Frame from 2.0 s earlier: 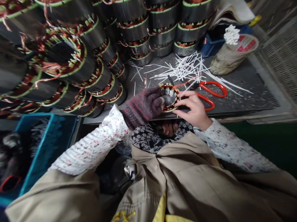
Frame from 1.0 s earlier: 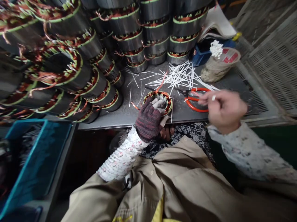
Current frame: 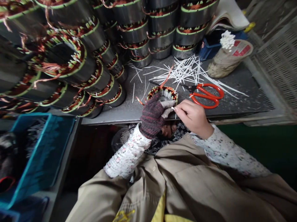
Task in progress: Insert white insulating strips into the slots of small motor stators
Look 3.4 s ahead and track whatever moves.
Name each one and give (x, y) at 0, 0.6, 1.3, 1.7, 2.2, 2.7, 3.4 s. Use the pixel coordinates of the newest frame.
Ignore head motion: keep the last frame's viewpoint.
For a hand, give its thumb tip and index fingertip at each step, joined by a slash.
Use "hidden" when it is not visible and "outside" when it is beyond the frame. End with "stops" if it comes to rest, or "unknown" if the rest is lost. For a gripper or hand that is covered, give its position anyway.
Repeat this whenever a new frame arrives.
copper-wound motor stator: (162, 100) (162, 100) (170, 100) (170, 100) (166, 99) (164, 98) (164, 98)
white insulating strip: (173, 109) (181, 108) hidden hidden hidden hidden hidden
white insulating strip: hidden hidden hidden hidden (231, 47) (197, 98) (179, 105)
left hand: (170, 107)/(175, 102) (171, 108)/(171, 105) (169, 111)/(177, 104) (164, 108)/(164, 108) (173, 112)/(170, 109) (176, 110)/(172, 105) (171, 105)/(168, 89)
right hand: (176, 108)/(176, 116) (187, 114)/(184, 123) (188, 98)/(186, 102) (179, 111)/(172, 110) (229, 55)/(229, 53) (198, 118)/(194, 120) (179, 107)/(177, 113)

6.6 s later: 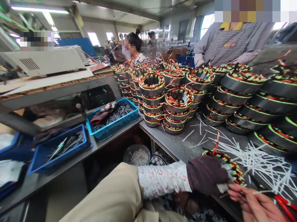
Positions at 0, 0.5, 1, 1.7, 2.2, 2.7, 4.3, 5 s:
copper-wound motor stator: (225, 170) (224, 170) (218, 168) (225, 173) (223, 168) (218, 169) hidden (176, 86)
red-handled scissors: (281, 202) (281, 202) (281, 202) (281, 202) (273, 202) (254, 201) (291, 202) (291, 202)
white insulating strip: hidden (249, 183) (229, 163) hidden hidden hidden hidden hidden
left hand: (232, 194)/(227, 182) (227, 195)/(222, 186) (231, 201)/(229, 189) (240, 198)/(232, 187) (231, 201)/(214, 181) (221, 194)/(214, 176) unknown

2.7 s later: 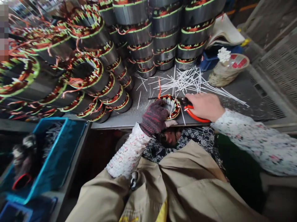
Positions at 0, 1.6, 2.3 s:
copper-wound motor stator: (168, 108) hidden (68, 57)
red-handled scissors: (192, 109) (205, 92) (205, 92)
right hand: (188, 106)/(187, 99) (186, 112)/(184, 99) (187, 103)/(186, 99)

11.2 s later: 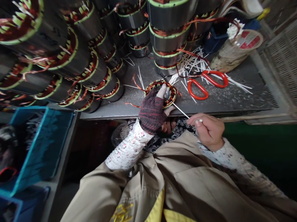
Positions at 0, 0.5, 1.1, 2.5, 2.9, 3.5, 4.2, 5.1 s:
copper-wound motor stator: (161, 95) (161, 96) (160, 96) (164, 96) stops
white insulating strip: (182, 112) (176, 104) (174, 103) hidden hidden hidden hidden hidden
white insulating strip: hidden hidden hidden hidden hidden (238, 36) (223, 89) (188, 108)
left hand: (173, 106)/(167, 85) (171, 101)/(172, 96) (171, 102)/(174, 98) (173, 109)/(173, 97) (159, 108)/(161, 101) (171, 109)/(172, 105) (178, 107)/(176, 102) (178, 107)/(173, 84)
right hand: (195, 120)/(189, 128) (178, 103)/(177, 106) (171, 102)/(177, 107) (165, 95)/(169, 98) (168, 108)/(169, 108) (232, 47)/(233, 49) (224, 89)/(215, 92) (202, 120)/(199, 125)

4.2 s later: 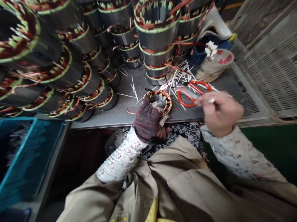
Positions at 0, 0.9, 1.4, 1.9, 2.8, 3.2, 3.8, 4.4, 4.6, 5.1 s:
red-handled scissors: (190, 90) (190, 90) (190, 90) (190, 90) (190, 90) (190, 90) (186, 92) (184, 97) stops
white insulating strip: (204, 101) (177, 116) (167, 105) (178, 120) (166, 114) (170, 117) hidden hidden hidden hidden
white insulating strip: hidden hidden hidden hidden hidden hidden hidden hidden (213, 64) (222, 60)
left hand: (168, 116)/(166, 111) (169, 116)/(162, 95) (165, 112)/(160, 93) (168, 115)/(162, 96) (164, 114)/(169, 110) (167, 115)/(164, 112) (169, 117)/(167, 117) (170, 116)/(168, 116) (170, 114)/(169, 113) (154, 115)/(160, 109)
right hand: (205, 100)/(198, 102) (190, 128)/(187, 133) (173, 117)/(173, 122) (188, 129)/(188, 136) (166, 114)/(173, 120) (180, 124)/(179, 134) (180, 97)/(187, 88) (212, 72)/(214, 63) (211, 70)/(211, 68) (215, 64)/(220, 66)

